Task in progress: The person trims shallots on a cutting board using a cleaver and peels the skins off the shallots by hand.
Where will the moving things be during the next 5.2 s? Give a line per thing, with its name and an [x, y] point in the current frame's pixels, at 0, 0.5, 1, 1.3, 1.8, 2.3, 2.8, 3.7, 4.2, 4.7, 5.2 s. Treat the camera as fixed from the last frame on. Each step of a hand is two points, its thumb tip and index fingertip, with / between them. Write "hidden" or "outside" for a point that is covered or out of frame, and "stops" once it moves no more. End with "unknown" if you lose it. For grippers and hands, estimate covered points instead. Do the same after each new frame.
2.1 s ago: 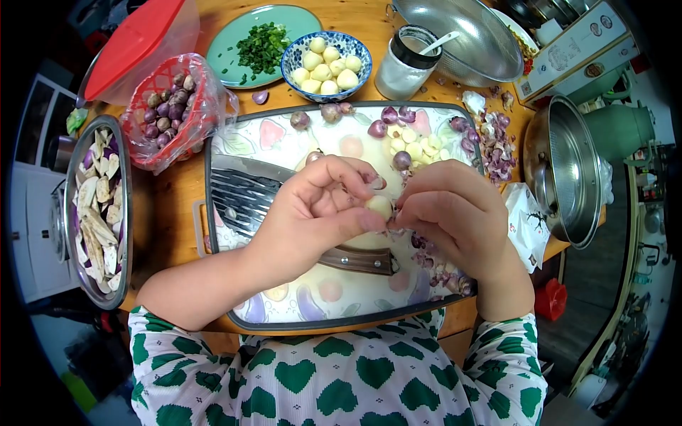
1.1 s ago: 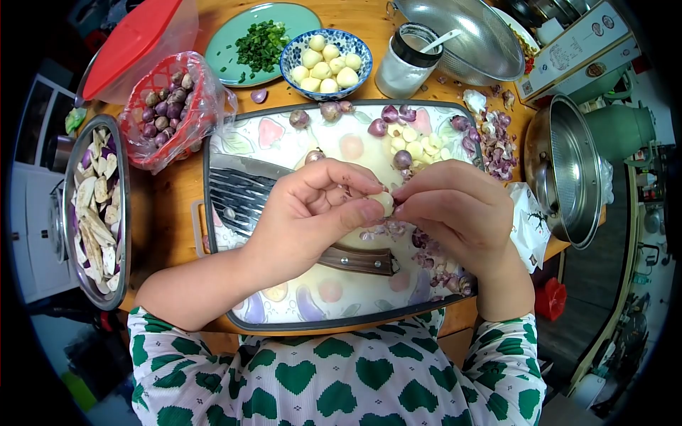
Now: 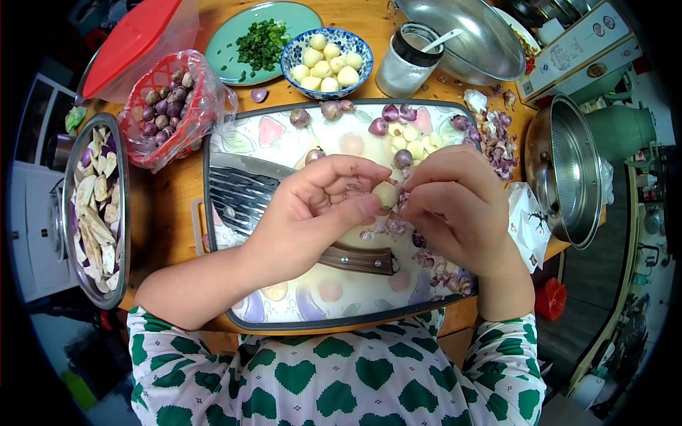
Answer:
pale peeled shallot: [385, 195] [381, 191] [377, 198] [377, 193] [382, 198] [383, 202] [382, 200] [372, 191] [383, 196] [385, 211] [377, 222]
left hand: [368, 209]/[383, 176] [367, 204]/[384, 173] [360, 210]/[375, 176] [363, 200]/[381, 171] [363, 211]/[380, 185] [363, 217]/[385, 190] [364, 215]/[383, 174] [360, 197]/[368, 178] [366, 208]/[378, 186] [352, 213]/[363, 196] [370, 226]/[382, 209]
right hand: [405, 212]/[409, 200] [400, 210]/[399, 188] [400, 220]/[407, 211] [400, 215]/[405, 198] [402, 216]/[406, 196] [403, 217]/[408, 200] [407, 221]/[412, 212] [405, 213]/[402, 198] [414, 212]/[408, 194] [400, 222]/[394, 213] [395, 248]/[379, 225]

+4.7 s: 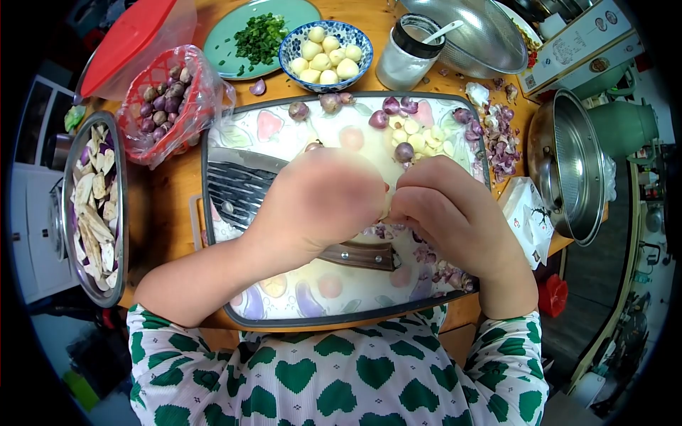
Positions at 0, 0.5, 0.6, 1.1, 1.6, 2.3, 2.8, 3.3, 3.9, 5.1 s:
pale peeled shallot: [386, 206] [378, 216] [380, 221] [380, 226] [373, 241] [376, 206] [380, 191] [376, 185] [417, 156] [340, 42]
left hand: [352, 207]/[363, 190] [370, 220]/[383, 203] [372, 223]/[384, 206] [376, 225]/[386, 216] [375, 229]/[389, 226] [377, 214]/[379, 190] [369, 207]/[369, 169] [367, 186]/[368, 154] [347, 172]/[357, 157] [383, 249]/[372, 233]
right hand: [401, 216]/[395, 207] [396, 243]/[379, 220] [400, 247]/[377, 222] [395, 244]/[378, 229] [399, 261]/[382, 239] [398, 222]/[417, 213] [423, 198]/[428, 188] [433, 212]/[433, 189] [423, 176]/[424, 142] [345, 121]/[325, 105]

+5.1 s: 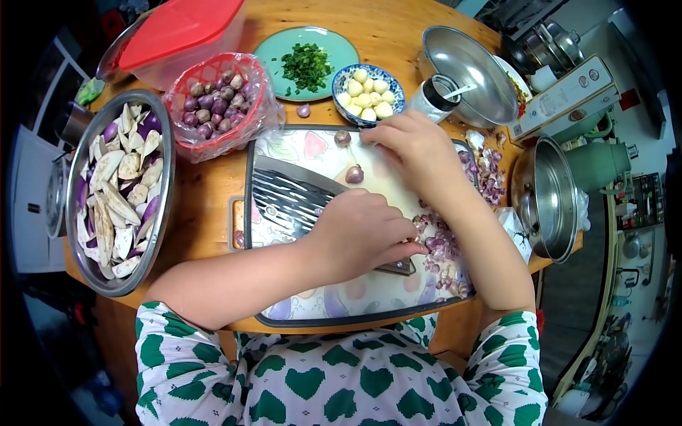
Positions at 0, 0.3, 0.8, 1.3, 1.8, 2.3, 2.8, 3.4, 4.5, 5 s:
purple-skinned shallot: [368, 137] [377, 136] [380, 146] [418, 171] [424, 201] [420, 208] [425, 206] [417, 209] [424, 209] [423, 216]
left hand: [412, 251]/[404, 239] [417, 237]/[406, 226] [410, 232]/[412, 225] [411, 225]/[404, 212] [403, 215]/[403, 194] [403, 225]/[402, 187] [403, 211]/[413, 195] [408, 228]/[417, 194] [406, 227]/[418, 203] [404, 228]/[419, 211]
right hand: [387, 152]/[375, 138] [398, 154]/[392, 142] [417, 170]/[412, 157] [425, 183]/[418, 159] [425, 218]/[430, 202] [433, 212]/[434, 205] [437, 205]/[431, 195] [434, 206]/[429, 199] [436, 224]/[439, 214] [437, 227]/[439, 212]

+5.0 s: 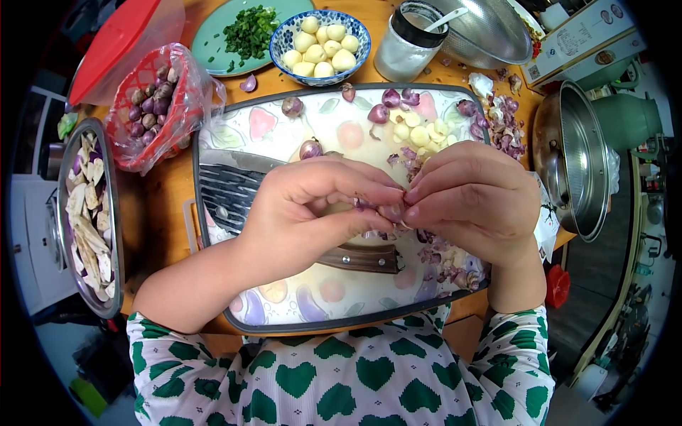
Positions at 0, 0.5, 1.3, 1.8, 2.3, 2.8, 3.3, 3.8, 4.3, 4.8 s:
purple-skinned shallot: [392, 211] [383, 200] [392, 203] [377, 194] [387, 202] [386, 204] [390, 208] [390, 203] [378, 184] [387, 199]
left hand: [370, 225]/[387, 202] [372, 225]/[365, 193] [373, 218]/[375, 172] [370, 220]/[382, 178] [371, 219]/[380, 188] [373, 221]/[384, 188] [372, 227]/[387, 197] [369, 216]/[382, 191] [372, 189]/[375, 147] [372, 215]/[383, 169]
right hand: [416, 225]/[416, 205] [403, 207]/[404, 192] [426, 198]/[425, 187] [419, 213]/[429, 198] [417, 214]/[413, 200] [413, 217]/[417, 206] [411, 215]/[417, 197] [416, 213]/[415, 196] [411, 204]/[412, 180] [406, 218]/[411, 196]

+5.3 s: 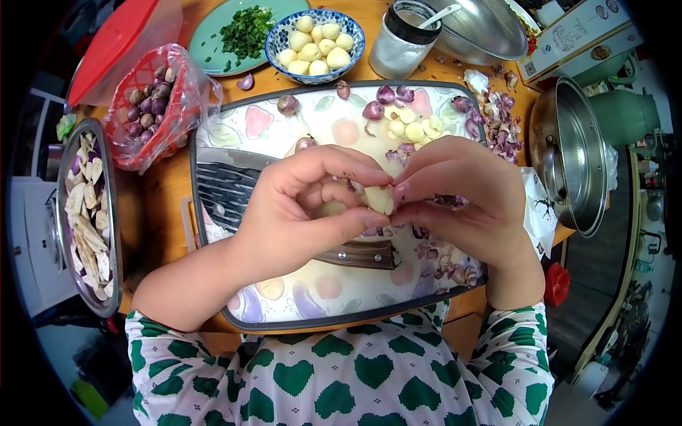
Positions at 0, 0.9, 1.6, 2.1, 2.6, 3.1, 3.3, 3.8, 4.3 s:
purple-skinned shallot: [379, 198] [384, 206] [378, 197] [379, 198] [377, 194] [360, 170] [370, 181] [376, 194] [385, 210]
left hand: [363, 229]/[378, 184] [366, 227]/[389, 193] [358, 226]/[389, 178] [358, 226]/[388, 180] [363, 221]/[385, 174] [345, 187]/[346, 155] [365, 213]/[356, 166] [368, 223]/[360, 187] [377, 228]/[367, 202]
right hand: [398, 216]/[403, 191] [414, 196]/[416, 167] [408, 213]/[405, 196] [407, 213]/[407, 195] [400, 211]/[400, 192] [403, 206]/[417, 200] [401, 205]/[407, 185] [418, 219]/[409, 194] [415, 242]/[395, 207]

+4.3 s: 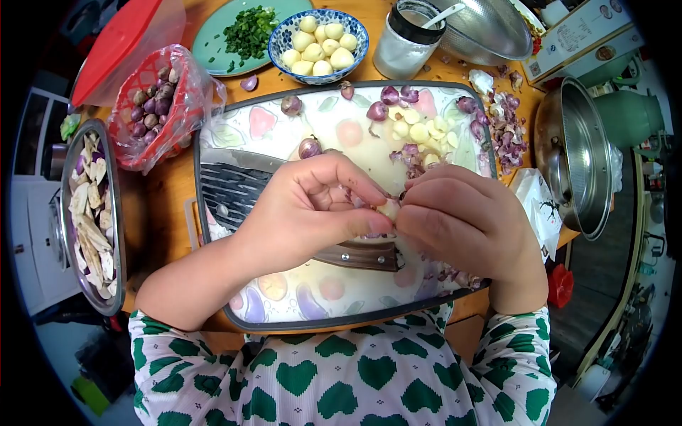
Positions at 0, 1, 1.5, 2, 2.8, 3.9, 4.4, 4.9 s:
purple-skinned shallot: [388, 212] [381, 200] [386, 197] [373, 180] [374, 213] [378, 194] [384, 205] [367, 170]
left hand: [380, 230]/[370, 204] [373, 217]/[350, 190] [374, 217]/[361, 181] [366, 201]/[370, 161] [377, 242]/[364, 196] [364, 192]/[384, 177] [376, 203]/[388, 188] [340, 149]/[357, 134]
right hand: [418, 244]/[398, 209] [407, 211]/[424, 200] [405, 203]/[425, 194] [427, 193]/[430, 179] [415, 226]/[408, 210] [422, 212]/[418, 191] [414, 217]/[416, 208] [421, 220]/[419, 204]

